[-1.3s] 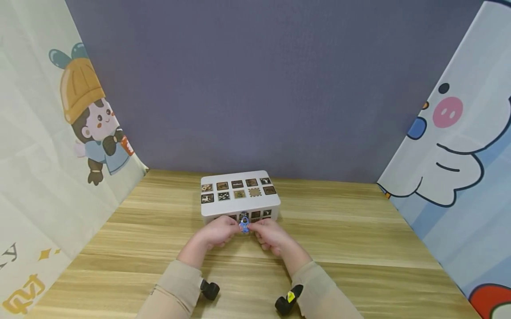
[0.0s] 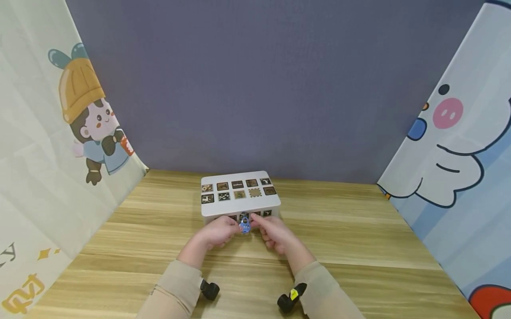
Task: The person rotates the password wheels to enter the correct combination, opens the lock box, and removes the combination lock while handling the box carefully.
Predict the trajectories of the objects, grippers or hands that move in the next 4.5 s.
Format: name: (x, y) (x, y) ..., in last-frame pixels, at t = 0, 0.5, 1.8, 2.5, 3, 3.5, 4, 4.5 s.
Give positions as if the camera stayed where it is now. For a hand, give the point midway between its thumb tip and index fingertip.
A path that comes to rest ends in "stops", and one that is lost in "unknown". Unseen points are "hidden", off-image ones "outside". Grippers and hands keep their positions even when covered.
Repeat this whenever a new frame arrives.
right hand: (251, 222) (252, 222) (249, 233) (248, 233) (248, 233) (248, 233) (248, 232) (250, 227)

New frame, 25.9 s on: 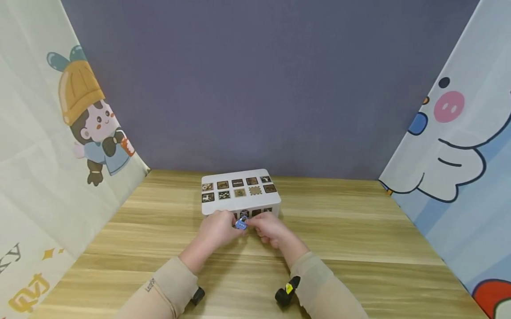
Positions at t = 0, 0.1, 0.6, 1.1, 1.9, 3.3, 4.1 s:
small blue combination padlock: (241, 225) (241, 225) (240, 224) (240, 224) (241, 222) (243, 222) (248, 216)
left hand: (240, 235) (240, 235) (239, 233) (239, 232) (237, 232) (241, 231) (248, 220)

